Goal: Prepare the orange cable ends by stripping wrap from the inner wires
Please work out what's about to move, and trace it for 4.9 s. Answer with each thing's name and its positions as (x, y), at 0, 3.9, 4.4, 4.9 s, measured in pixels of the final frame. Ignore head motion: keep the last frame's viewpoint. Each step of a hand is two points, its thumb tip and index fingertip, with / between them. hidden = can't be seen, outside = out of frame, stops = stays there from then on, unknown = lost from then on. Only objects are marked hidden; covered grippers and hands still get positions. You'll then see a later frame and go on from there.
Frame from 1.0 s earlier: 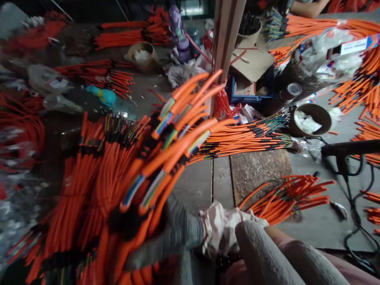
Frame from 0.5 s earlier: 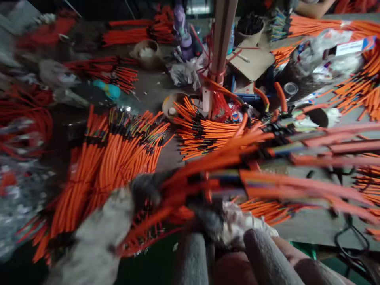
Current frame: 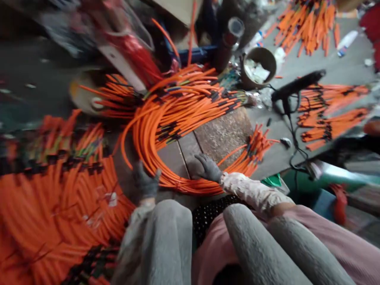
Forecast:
coiled bundle of orange cables: (156, 162) (170, 181) stops

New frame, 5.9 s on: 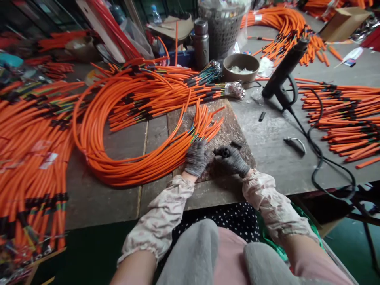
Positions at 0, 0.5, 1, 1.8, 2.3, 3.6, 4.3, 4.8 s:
handful of short black sleeves: (222, 152) (239, 138) (251, 139) (241, 147) hidden (253, 151) (242, 137) (258, 136)
single orange cable: hidden (225, 143) (226, 153) (226, 153) (209, 171) (220, 175) stops
single orange cable: hidden hidden hidden hidden hidden (201, 165) (221, 148) (228, 156)
left hand: (210, 148)/(208, 144) (214, 151)/(214, 146) (219, 156)/(219, 150) (212, 157)/(214, 155) (193, 167)/(194, 161) (186, 175)/(186, 170) (214, 159)/(215, 153) (219, 162)/(219, 160)
right hand: (216, 154)/(218, 152) (233, 139)/(233, 137) (245, 139)/(243, 140) (231, 145)/(231, 143) (255, 186)/(251, 184) (242, 147)/(240, 142) (235, 137)/(232, 135) (254, 136)/(250, 131)

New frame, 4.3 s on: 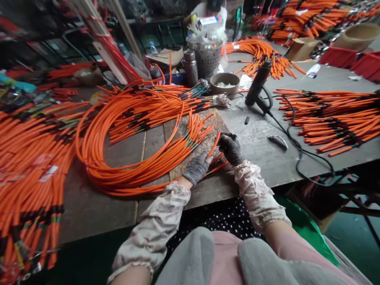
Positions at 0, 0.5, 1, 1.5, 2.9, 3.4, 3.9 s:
handful of short black sleeves: (228, 138) (240, 134) (222, 150) hidden (217, 149) (250, 131) (237, 132)
single orange cable: (212, 150) (219, 155) (214, 149) (200, 174) (210, 165) stops
single orange cable: hidden hidden hidden hidden (210, 147) (209, 156) (204, 171)
left hand: (207, 160)/(207, 155) (211, 163)/(212, 162) (216, 161)/(214, 151) (182, 184)/(185, 177) (208, 157)/(205, 149) (193, 168)/(197, 165) (176, 172)/(177, 169)
right hand: (222, 138)/(220, 137) (236, 134)/(234, 132) (213, 153)/(212, 151) unknown

